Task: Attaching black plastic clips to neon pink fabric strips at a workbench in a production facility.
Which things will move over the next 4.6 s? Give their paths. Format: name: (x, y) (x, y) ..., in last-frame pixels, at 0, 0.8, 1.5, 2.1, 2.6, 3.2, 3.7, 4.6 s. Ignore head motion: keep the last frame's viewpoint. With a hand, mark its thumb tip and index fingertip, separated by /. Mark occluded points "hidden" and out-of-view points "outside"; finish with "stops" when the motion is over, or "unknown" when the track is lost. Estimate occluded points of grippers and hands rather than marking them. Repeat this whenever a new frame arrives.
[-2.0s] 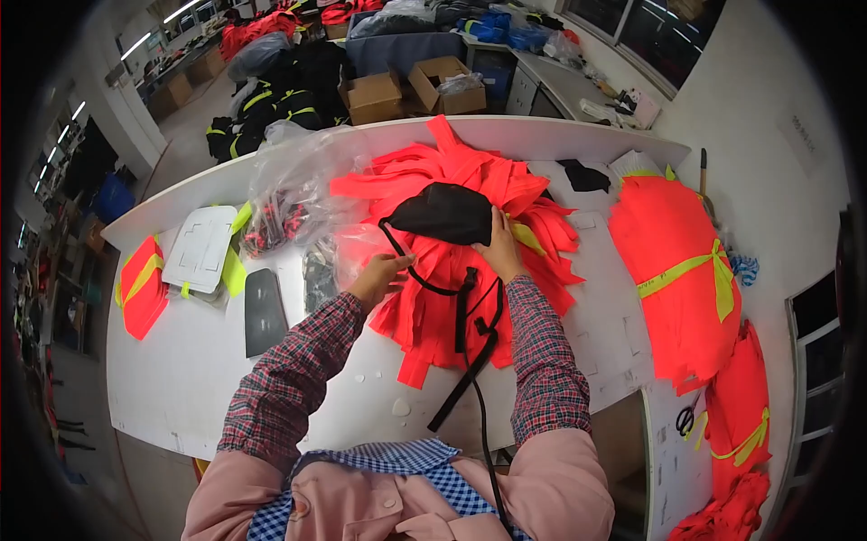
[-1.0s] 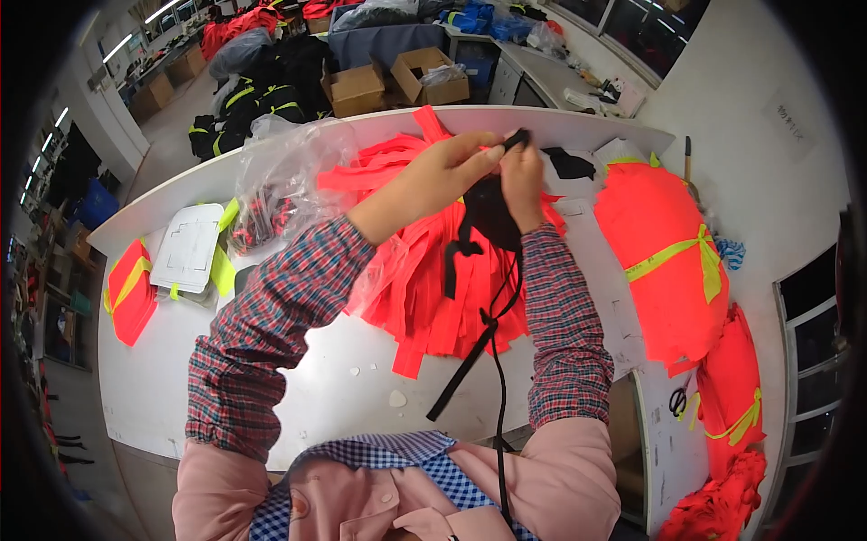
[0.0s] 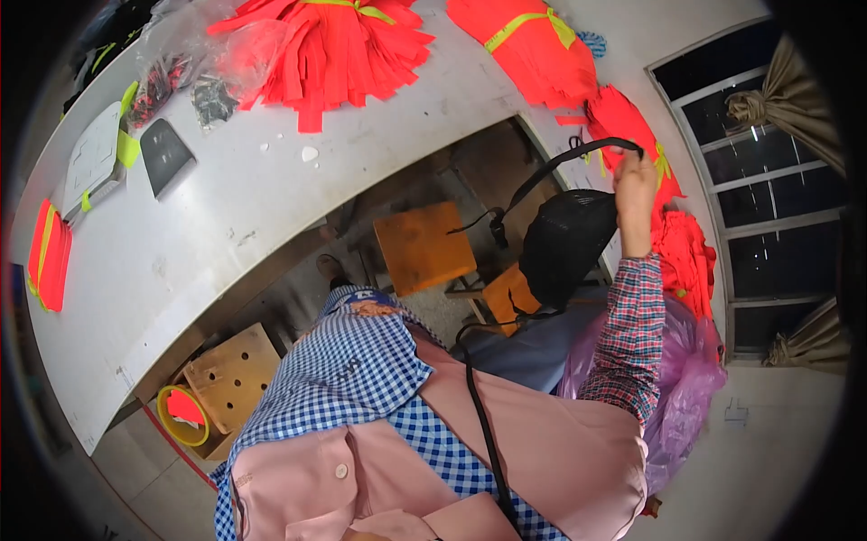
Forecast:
black mesh waist pouch: (565, 243) (513, 228) (523, 163) (579, 127) (468, 190) (328, 201) (323, 155) (413, 296)
left hand: (283, 393)/(280, 383) (310, 320)/(307, 307) (502, 267)/(503, 254) (465, 172)/(456, 167) (535, 149)/(468, 69) (321, 95)/(302, 124) (305, 89)/(290, 113) (420, 251)/(408, 230)
right hand: (627, 149)/(611, 149) (567, 151)/(554, 160) (673, 12)/(650, 13) (700, 37)/(690, 26) outside (373, 184)/(380, 142) (398, 373)/(339, 344) (416, 277)/(388, 223)

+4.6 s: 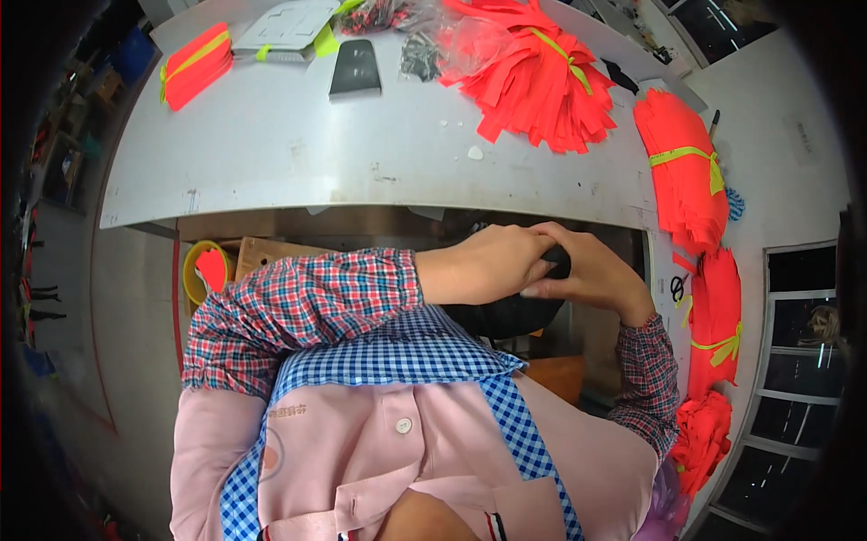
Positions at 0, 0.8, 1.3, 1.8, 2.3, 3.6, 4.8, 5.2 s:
black mesh waist pouch: (515, 300) (523, 241) (455, 286) (499, 282) hidden hidden hidden hidden
left hand: (543, 269)/(540, 251) (481, 226)/(485, 203) (495, 269)/(507, 261) (300, 294)/(301, 288) (276, 396)/(277, 389) (278, 455)/(285, 450) (215, 325)/(247, 351) (266, 298)/(296, 325)
right hand: (531, 284)/(531, 236) (580, 232)/(571, 224) (479, 279)/(482, 267) (525, 308)/(532, 315) (514, 417)/(518, 418) (551, 421)/(541, 433) (461, 237)/(473, 249) (343, 268)/(356, 277)

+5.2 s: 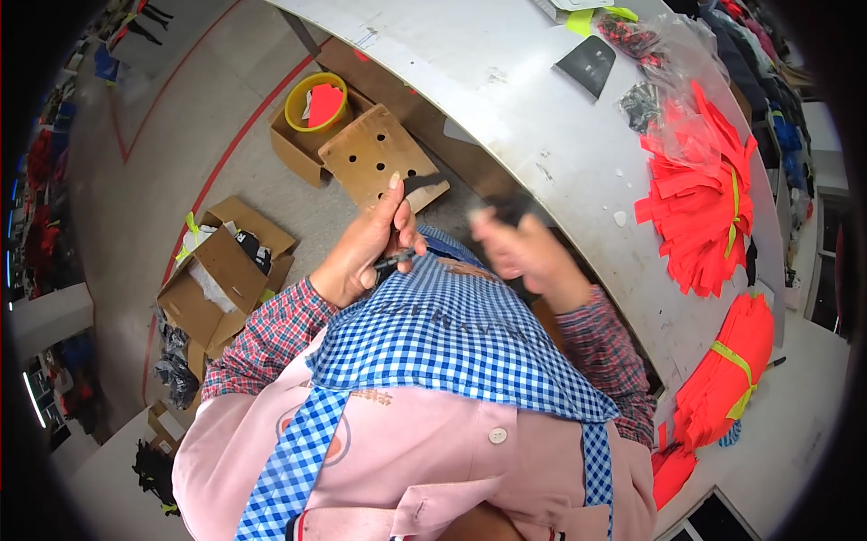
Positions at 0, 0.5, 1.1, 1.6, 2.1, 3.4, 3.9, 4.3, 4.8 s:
left hand: (394, 178)/(399, 224) (356, 176)/(375, 216) (314, 171)/(338, 203) (375, 262)/(345, 195) (405, 305)/(406, 284) (423, 293)/(409, 254) (426, 264)/(427, 261) (609, 226)/(616, 216) unknown
right hand: (486, 218)/(487, 234) (451, 223)/(436, 250) (383, 293)/(400, 293) (397, 277)/(402, 287) (403, 280)/(403, 291) (412, 248)/(415, 252) (505, 257)/(504, 260) (595, 236)/(605, 238) (601, 165)/(610, 168)

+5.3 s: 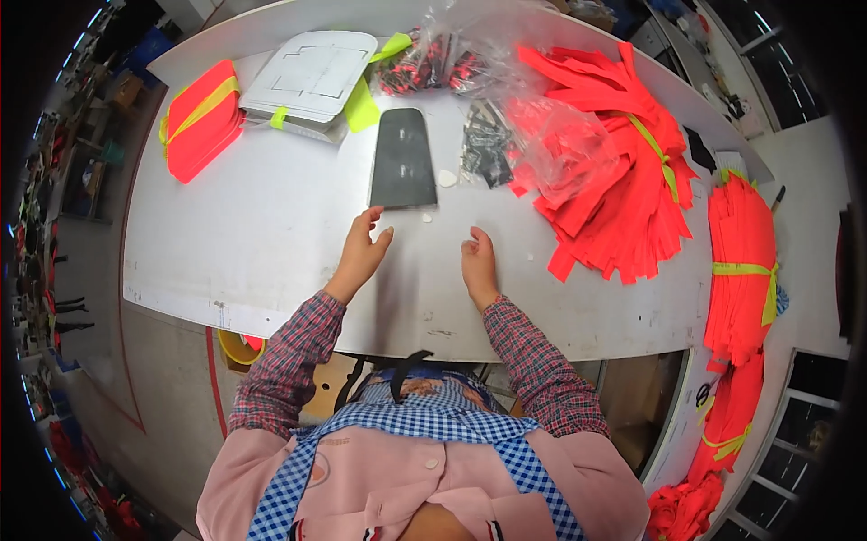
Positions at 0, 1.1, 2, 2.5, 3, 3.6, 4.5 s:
orange wooden stool: (556, 401) (556, 401) (556, 401) (545, 401) (537, 410) (614, 403) hidden
left hand: (390, 230)/(380, 208) (485, 185)/(497, 156) (456, 313)/(471, 302) (394, 371)/(398, 367) (343, 354)/(340, 351) (387, 380)/(379, 384) (557, 292)/(554, 273)
right hand: (462, 243)/(473, 230) (487, 256)/(503, 235) (522, 379)/(527, 369) (528, 422)/(513, 422) (522, 431)/(513, 436) (652, 258)/(662, 249) (628, 217)/(637, 191)

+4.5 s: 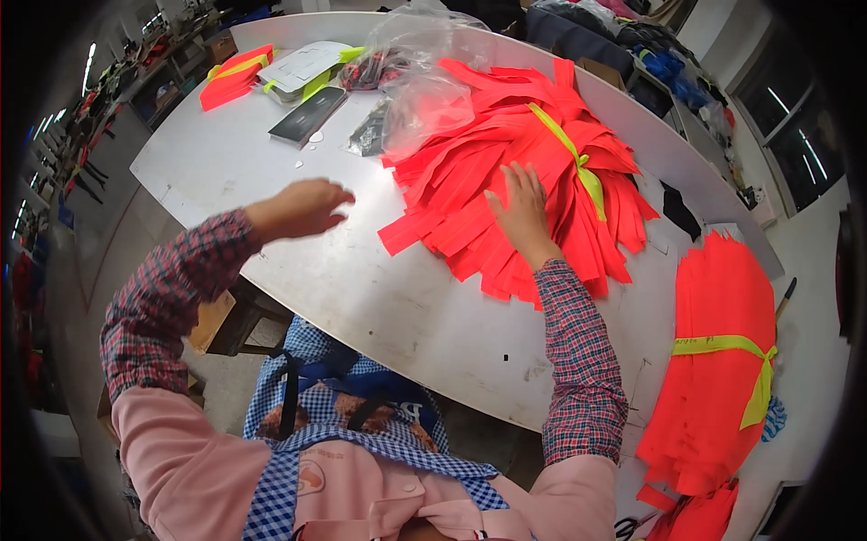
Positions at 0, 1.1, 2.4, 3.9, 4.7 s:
fanned bundle of neon pink strips: (522, 176) (484, 178) (484, 178) (551, 190) (563, 198)
large clear plastic bag of clips: (400, 54) (415, 64) (371, 103) (358, 114) (356, 124)
small clear bag of dark parts: (375, 131) (358, 109) (293, 111) hidden hidden
left hand: (343, 221)/(350, 204) (340, 125)/(345, 119) (399, 66)/(379, 34) (553, 233)/(538, 182) (353, 197)/(348, 177)
right hand: (490, 194)/(507, 166) (434, 62)/(437, 58) (381, 144)/(391, 128) (580, 208)/(611, 202) (392, 145)/(387, 132)

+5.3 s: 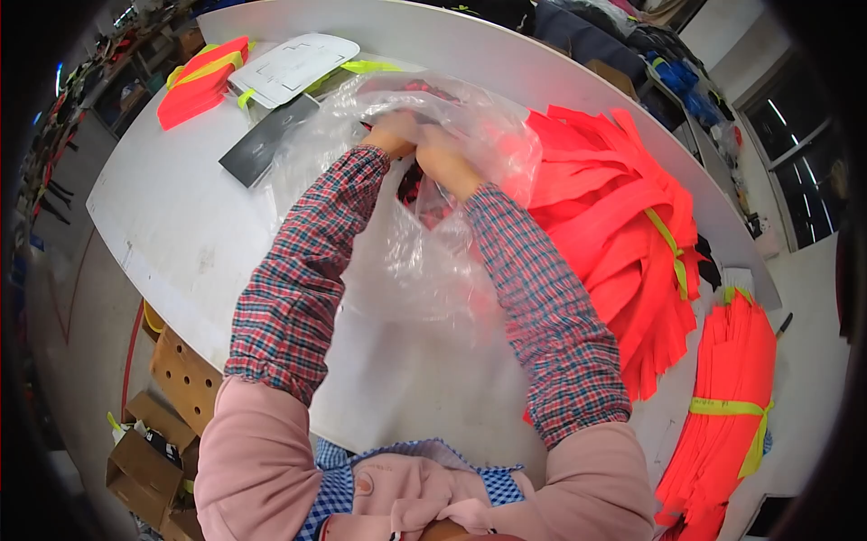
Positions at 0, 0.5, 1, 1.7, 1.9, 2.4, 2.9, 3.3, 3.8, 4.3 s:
large clear plastic bag of clips: (406, 196) (374, 196) (390, 197) (390, 197) (390, 197) (393, 180) (405, 375) stops
handful of black and pink clips: hidden (368, 131) (397, 170) (492, 447) (499, 466) (503, 463) (503, 463) (503, 463) (481, 423) (479, 419)
single neon pink fabric strip: hidden hidden hidden hidden hidden (542, 387) (512, 473) (186, 503) (215, 522) (344, 491)
left hand: (398, 141)/(403, 136) (370, 138)/(372, 129) (412, 152)/(399, 135) (477, 383)/(475, 340) (455, 362)/(449, 331) (360, 249)/(353, 218) (518, 474)/(540, 448) unknown
right hand: (400, 140)/(397, 131) (387, 95)/(382, 98) (414, 119)/(400, 124) (493, 345)/(493, 328) (492, 370)/(501, 346) (541, 351)/(551, 361) (509, 494)/(500, 491) unknown

